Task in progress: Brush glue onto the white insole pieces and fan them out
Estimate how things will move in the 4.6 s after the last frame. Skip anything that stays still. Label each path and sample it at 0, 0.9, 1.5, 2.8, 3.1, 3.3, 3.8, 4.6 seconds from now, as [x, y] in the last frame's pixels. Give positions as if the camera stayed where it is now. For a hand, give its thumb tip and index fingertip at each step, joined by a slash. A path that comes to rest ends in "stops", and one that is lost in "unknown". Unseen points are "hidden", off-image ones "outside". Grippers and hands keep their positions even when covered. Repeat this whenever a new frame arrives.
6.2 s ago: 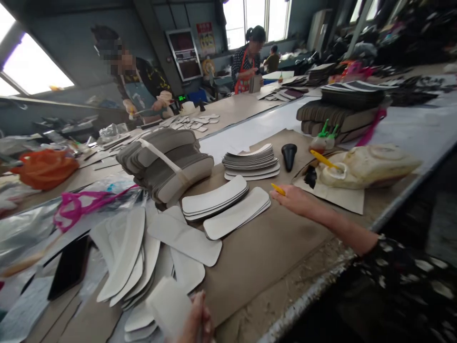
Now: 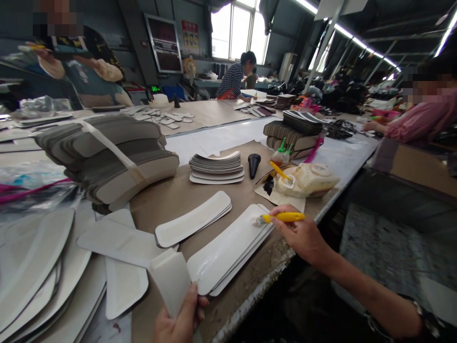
yellow-handled glue brush: [280, 218] [280, 227] [251, 262] [222, 299] [230, 292] [236, 287] [269, 279] [203, 254]
bundle of thin white strips: [174, 284] [176, 295] [154, 335] [176, 340] [181, 340] [186, 339] outside [162, 292]
thin white strip: hidden hidden hidden hidden [201, 306] [211, 303] [243, 292] [234, 259]
left hand: [202, 283]/[202, 301] [200, 283]/[200, 298] [181, 311]/[188, 324] [209, 320]/[215, 336] [213, 318]/[217, 322] [221, 309]/[216, 308] [215, 331]/[208, 340] [188, 272]/[187, 286]
right hand: [271, 220]/[269, 218] [273, 227]/[271, 225] [235, 258]/[235, 271] [193, 323]/[206, 315] [208, 304]/[220, 305] [215, 298]/[224, 302] [253, 253]/[252, 257] [202, 269]/[211, 263]

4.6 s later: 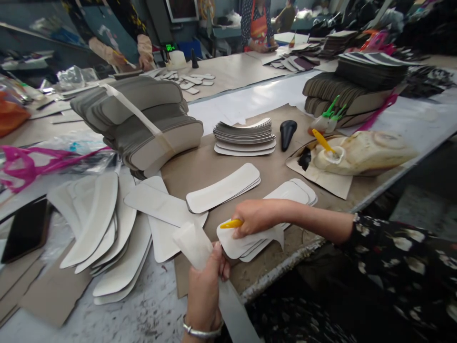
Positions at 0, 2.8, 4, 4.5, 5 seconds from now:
yellow-handled glue brush: [234, 224] [354, 194] [336, 230] [335, 235] [349, 185]
bundle of thin white strips: [199, 252] [198, 259] [198, 284] [203, 284] [201, 271]
white insole piece: [268, 208] [277, 236] [269, 244] [271, 242] [280, 251]
thin white strip: [268, 233] [277, 237] [269, 245] [270, 243] [281, 252]
left hand: [222, 239]/[221, 250] [231, 263]/[224, 275] [222, 271]/[216, 271] [222, 270]/[220, 262] [213, 267]/[221, 257]
right hand: [235, 238]/[242, 233] [323, 200]/[330, 205] [309, 214]/[309, 215] [318, 203]/[317, 210] [325, 188]/[323, 197]

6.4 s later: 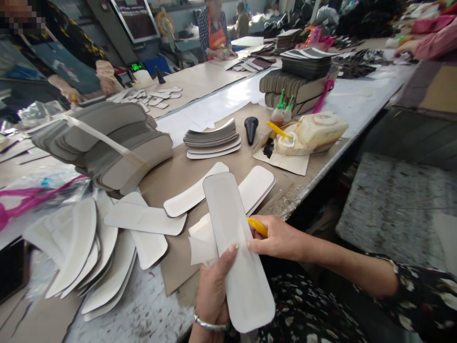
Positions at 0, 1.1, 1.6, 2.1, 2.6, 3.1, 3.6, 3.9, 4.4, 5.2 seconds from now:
yellow-handled glue brush: [259, 228] [277, 214] [265, 184] [263, 185] [269, 211] [238, 194] [234, 195] [237, 198] [270, 173] [247, 203]
bundle of thin white strips: [204, 245] [206, 241] [215, 248] [205, 249] [176, 289] [89, 304] [159, 255] [186, 237] [185, 236] [182, 245]
white insole piece: [238, 250] [238, 255] [247, 267] [242, 267] [231, 242] [157, 230] [142, 228] stops
thin white strip: [238, 250] [239, 254] [247, 268] [239, 268] [225, 244] [145, 232] hidden hidden hidden hidden
left hand: [234, 244]/[222, 232] [236, 246]/[224, 238] [243, 256]/[238, 244] [223, 257]/[226, 255] [196, 282]/[192, 264] [139, 279]/[139, 283] unknown
right hand: [249, 246]/[249, 240] [269, 219]/[267, 225] [247, 193]/[256, 199] [246, 194]/[256, 199] [248, 189]/[261, 194] [222, 169]/[224, 181] [239, 171]/[231, 193] [233, 186]/[234, 199] [263, 167]/[263, 174] [229, 201]/[234, 213]

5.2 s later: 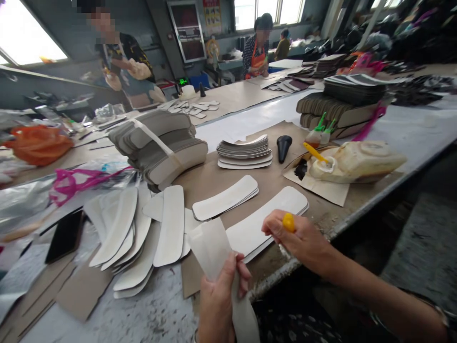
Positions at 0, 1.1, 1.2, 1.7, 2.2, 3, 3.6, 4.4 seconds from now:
yellow-handled glue brush: [288, 227] [277, 211] [261, 217] [243, 223] [253, 239] [241, 220] [238, 230] [280, 223]
bundle of thin white strips: [214, 252] [204, 263] [206, 249] [208, 241] [205, 241] [206, 240] [208, 236] [211, 237]
thin white strip: hidden [276, 237] [271, 241] [283, 237] [286, 259] [257, 237] [265, 241] [265, 237]
left hand: [234, 250]/[241, 256] [228, 254]/[225, 259] [230, 246]/[226, 251] [232, 243]/[228, 248] [231, 246]/[227, 254] [228, 243]/[226, 246] [234, 238]/[229, 248] [235, 240]/[228, 254]
right hand: [269, 220]/[270, 233] [265, 222]/[271, 226] [255, 230]/[260, 235] [242, 230]/[246, 231] [253, 238]/[258, 242] [239, 230]/[244, 235] [241, 233]/[245, 234] [282, 229]/[283, 228]

